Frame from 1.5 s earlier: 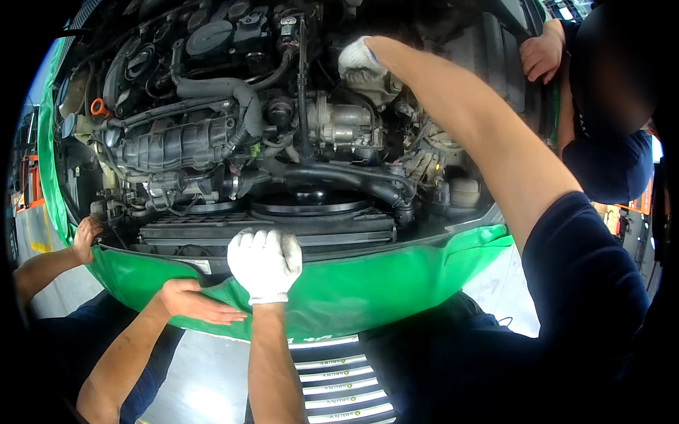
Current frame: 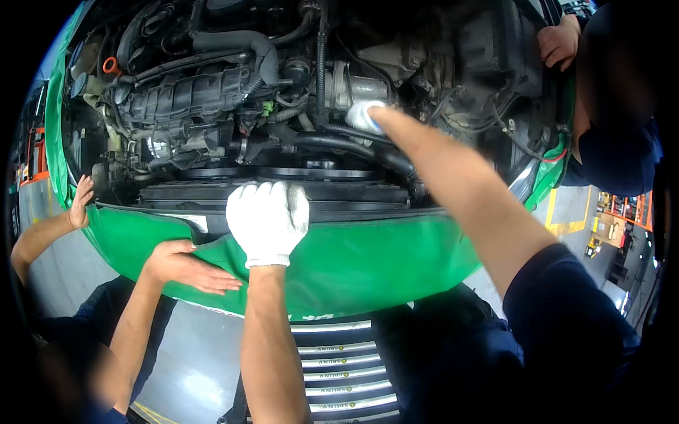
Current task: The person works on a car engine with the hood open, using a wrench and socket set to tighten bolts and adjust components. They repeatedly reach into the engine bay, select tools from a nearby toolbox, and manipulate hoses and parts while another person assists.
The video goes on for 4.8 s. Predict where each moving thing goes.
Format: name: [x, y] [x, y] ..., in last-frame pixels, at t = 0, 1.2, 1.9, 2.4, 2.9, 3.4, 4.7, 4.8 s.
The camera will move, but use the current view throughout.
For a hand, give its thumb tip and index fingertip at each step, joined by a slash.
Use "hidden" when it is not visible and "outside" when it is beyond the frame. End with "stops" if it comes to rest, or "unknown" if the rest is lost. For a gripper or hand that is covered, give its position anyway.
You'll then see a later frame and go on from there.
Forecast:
silver combination wrench: hidden hidden hidden [301, 183] [288, 207] [290, 214] stops
left hand: [291, 188]/[282, 195] [287, 195]/[281, 196] [290, 192]/[283, 193] [286, 192]/[261, 149] [286, 195]/[271, 182] stops
right hand: [347, 119]/[346, 120] [362, 39]/[368, 42] [375, 111]/[376, 121] [356, 206]/[351, 183] [365, 105]/[364, 105] [344, 70]/[340, 64] [337, 66]/[331, 60] [337, 66]/[331, 60]

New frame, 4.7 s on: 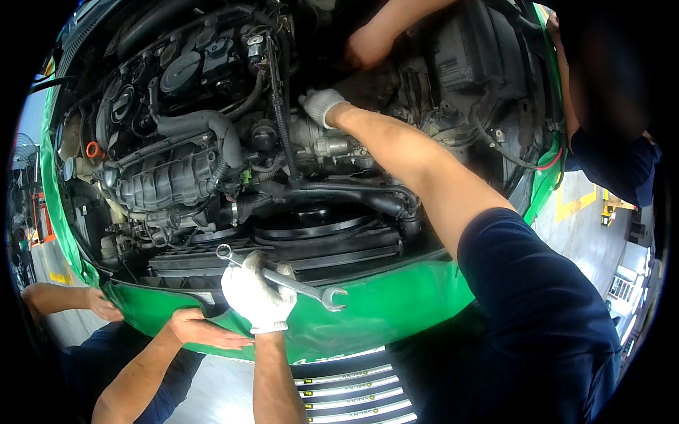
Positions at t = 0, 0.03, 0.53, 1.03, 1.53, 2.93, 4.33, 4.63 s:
silver combination wrench: [282, 280] [281, 280] [282, 281] [284, 278] [280, 280] [282, 280] [282, 277] [273, 291]
left hand: [278, 267]/[262, 257] [278, 267]/[262, 256] [279, 267]/[261, 256] [282, 265]/[265, 255] [279, 268]/[261, 257] [278, 266]/[261, 256] [276, 264]/[263, 254] [267, 279]/[251, 271]
right hand: [308, 108]/[301, 102] [308, 108]/[302, 102] [308, 109]/[300, 101] [312, 106]/[304, 100] [308, 108]/[300, 101] [312, 106]/[302, 96] [314, 90]/[316, 91] [289, 95]/[290, 98]

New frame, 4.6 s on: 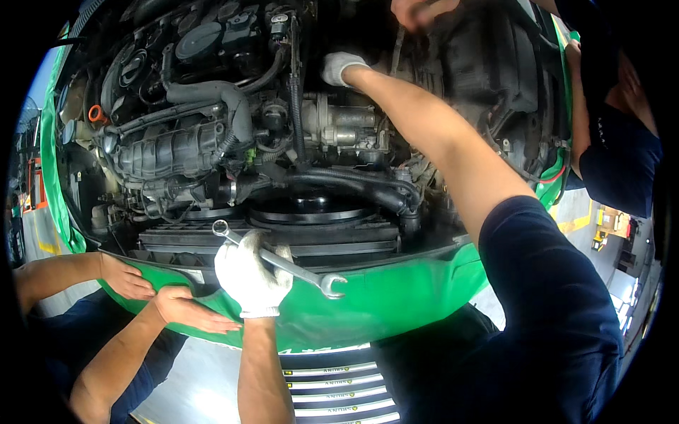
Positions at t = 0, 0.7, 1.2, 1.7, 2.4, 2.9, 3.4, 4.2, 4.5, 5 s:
silver combination wrench: [279, 262] [290, 251] [288, 253] [292, 251] [292, 251] [296, 249] [291, 247] [286, 247] [291, 235] outside
long steel bolt: hidden hidden hidden hidden hidden hidden [374, 95] [381, 113] [418, 177] [414, 414]
left hand: [276, 249]/[261, 236] [291, 236]/[274, 220] [286, 239]/[270, 225] [290, 235]/[275, 219] [288, 236]/[272, 221] [293, 234]/[277, 222] [290, 234]/[275, 220] [283, 233]/[268, 219] [278, 219]/[266, 208] outside
right hand: [328, 72]/[327, 75] [351, 86]/[351, 85] [344, 79]/[340, 71] [359, 85]/[351, 77] [368, 95]/[364, 86] [384, 96]/[382, 89] [395, 96]/[389, 93] [378, 122]/[385, 130] [430, 177]/[399, 181] outside/[397, 399]

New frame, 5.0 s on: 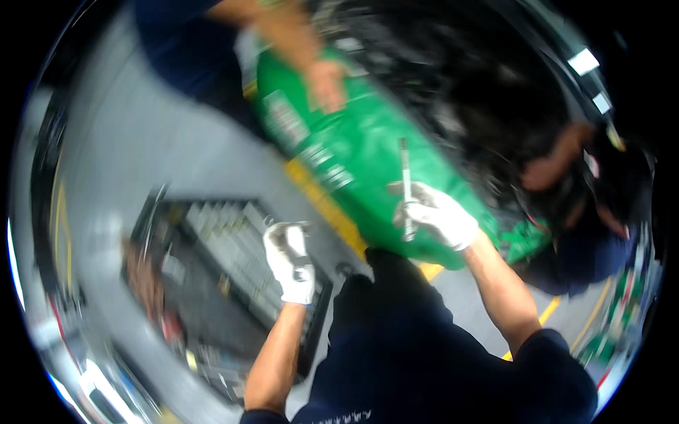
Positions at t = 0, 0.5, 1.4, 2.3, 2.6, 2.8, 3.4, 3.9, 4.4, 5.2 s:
silver combination wrench: [286, 244] [301, 414] [281, 334] [473, 148] [456, 147] [456, 146] [456, 140] [435, 219] [243, 383] hidden
long steel bolt: [406, 189] [254, 388] hidden hidden hidden hidden hidden hidden hidden hidden
left hand: [292, 229]/[290, 226] [293, 405]/[291, 407] [297, 334]/[291, 325] [354, 125]/[333, 113] [360, 129]/[341, 111] [358, 131]/[341, 111] [360, 131]/[341, 113] [348, 151]/[341, 145] [276, 405]/[272, 401] [225, 338]/[208, 334]
right hand: [407, 207]/[391, 189] [265, 397]/[267, 386] [322, 352]/[301, 330] [480, 157]/[476, 158] [449, 142]/[450, 142] [440, 140]/[439, 141] [461, 144]/[461, 141] [449, 237]/[443, 226] [262, 385]/[249, 373] [252, 312]/[250, 302]

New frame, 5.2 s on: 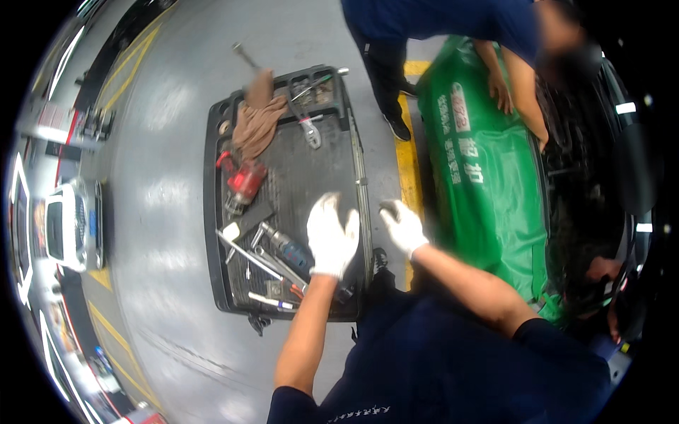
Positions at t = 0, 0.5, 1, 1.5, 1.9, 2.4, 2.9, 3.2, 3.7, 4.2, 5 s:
tool cart drawer with socket set: [360, 185] [360, 185] [351, 187] [383, 181] [394, 185] [401, 195] stops
chrome deep socket: hidden hidden hidden [381, 227] [381, 227] [381, 227] [381, 227] [380, 230] [378, 235] stops
left hand: [350, 212]/[336, 196] [342, 191]/[330, 168] [338, 196]/[326, 171] [345, 192]/[333, 169] [346, 186]/[334, 164] [344, 185]/[334, 164] [349, 179]/[340, 159] [349, 178]/[339, 159] [349, 177]/[340, 159] [350, 179]/[340, 160] [348, 183]/[336, 163]
right hand: [383, 211]/[382, 204] [350, 139]/[347, 137] [343, 117]/[341, 127] [415, 156]/[422, 153] [441, 155]/[447, 153] [404, 229]/[405, 223] [384, 246]/[379, 244] [369, 256]/[365, 252] [368, 265]/[365, 261] [376, 260]/[371, 255] [384, 252]/[372, 255]

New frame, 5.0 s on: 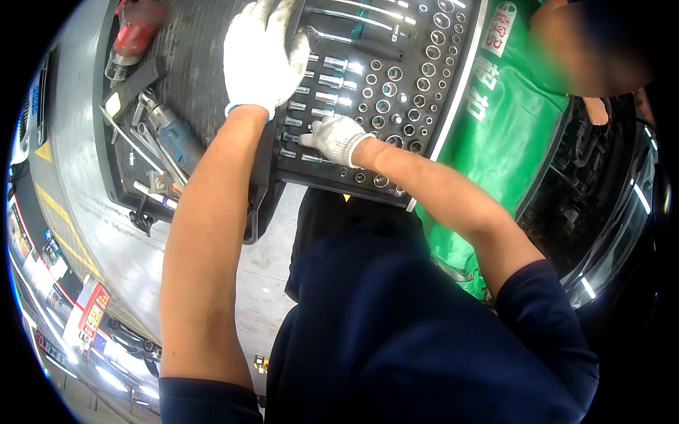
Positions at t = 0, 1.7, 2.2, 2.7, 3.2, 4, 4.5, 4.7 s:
tool cart drawer with socket set: [377, 90] [362, 72] [329, 44] [312, 11] outside stops
chrome deep socket: [314, 134] [496, 106] [434, 139] [526, 228] [552, 257] [586, 266] [596, 273] [586, 255]
left hand: [298, 40]/[287, 3] [275, 39]/[267, 8] [339, 46]/[345, 23] [485, 178]/[484, 175] [549, 224]/[542, 213] [564, 211]/[568, 219] [579, 221]/[575, 232] [571, 204]/[562, 212]
right hand: [322, 144]/[306, 142] [484, 86]/[476, 89] [411, 114]/[400, 117] [511, 201]/[496, 185] [539, 247]/[529, 226] [547, 254]/[535, 245] [552, 250]/[537, 249] [548, 243]/[534, 242]

